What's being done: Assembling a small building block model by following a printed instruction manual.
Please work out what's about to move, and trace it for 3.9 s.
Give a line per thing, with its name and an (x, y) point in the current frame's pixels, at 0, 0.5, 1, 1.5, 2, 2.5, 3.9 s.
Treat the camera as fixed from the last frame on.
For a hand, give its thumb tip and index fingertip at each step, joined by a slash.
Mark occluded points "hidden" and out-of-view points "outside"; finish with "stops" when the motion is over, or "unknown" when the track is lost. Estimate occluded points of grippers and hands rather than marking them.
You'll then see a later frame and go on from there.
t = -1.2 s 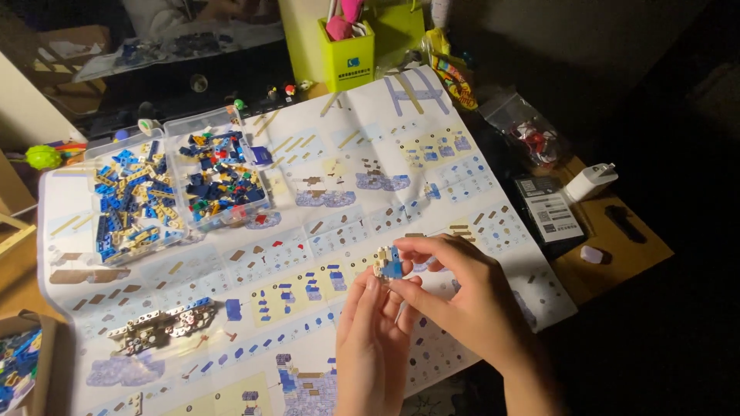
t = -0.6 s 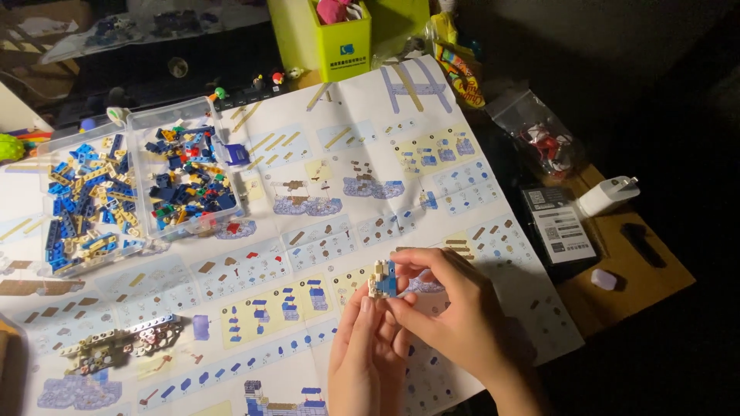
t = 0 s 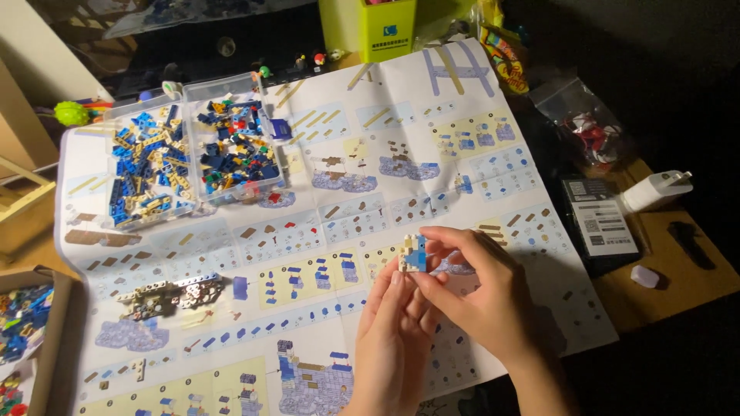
small blue and cream block assembly: (413, 254) (427, 242) (426, 240) (432, 248) (432, 254) (430, 246) (400, 174)
left hand: (401, 277)/(407, 260) (409, 279)/(412, 247) (412, 288)/(414, 248) (431, 280)/(452, 280) (405, 280)/(431, 264) (403, 278)/(418, 249) (389, 188)/(395, 189)
right hand: (423, 272)/(423, 236) (433, 261)/(440, 224) (433, 258)/(439, 223) (431, 266)/(439, 232) (428, 271)/(443, 239) (429, 268)/(449, 237) (410, 192)/(404, 173)

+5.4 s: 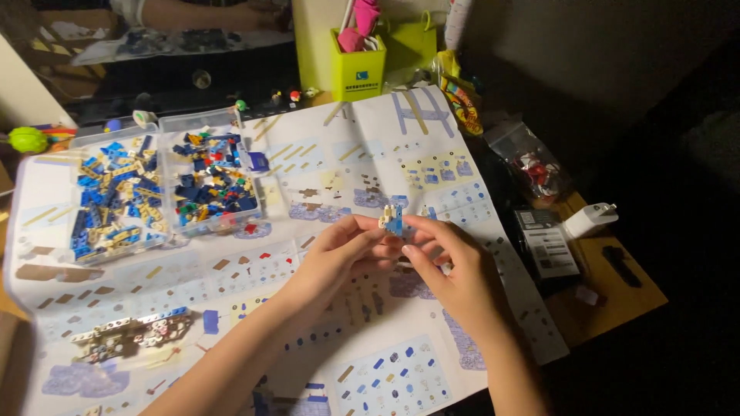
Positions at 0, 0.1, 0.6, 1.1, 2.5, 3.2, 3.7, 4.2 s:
small blue and cream block assembly: (392, 220) (391, 220) (392, 221) (391, 221) (391, 221) (391, 223) (398, 229) (406, 242)
left hand: (381, 231)/(386, 236) (381, 230)/(387, 235) (379, 232)/(387, 231) (379, 233)/(387, 233) (378, 234)/(385, 233) (378, 234)/(387, 234) (384, 239)/(389, 245) (387, 245)/(395, 253)

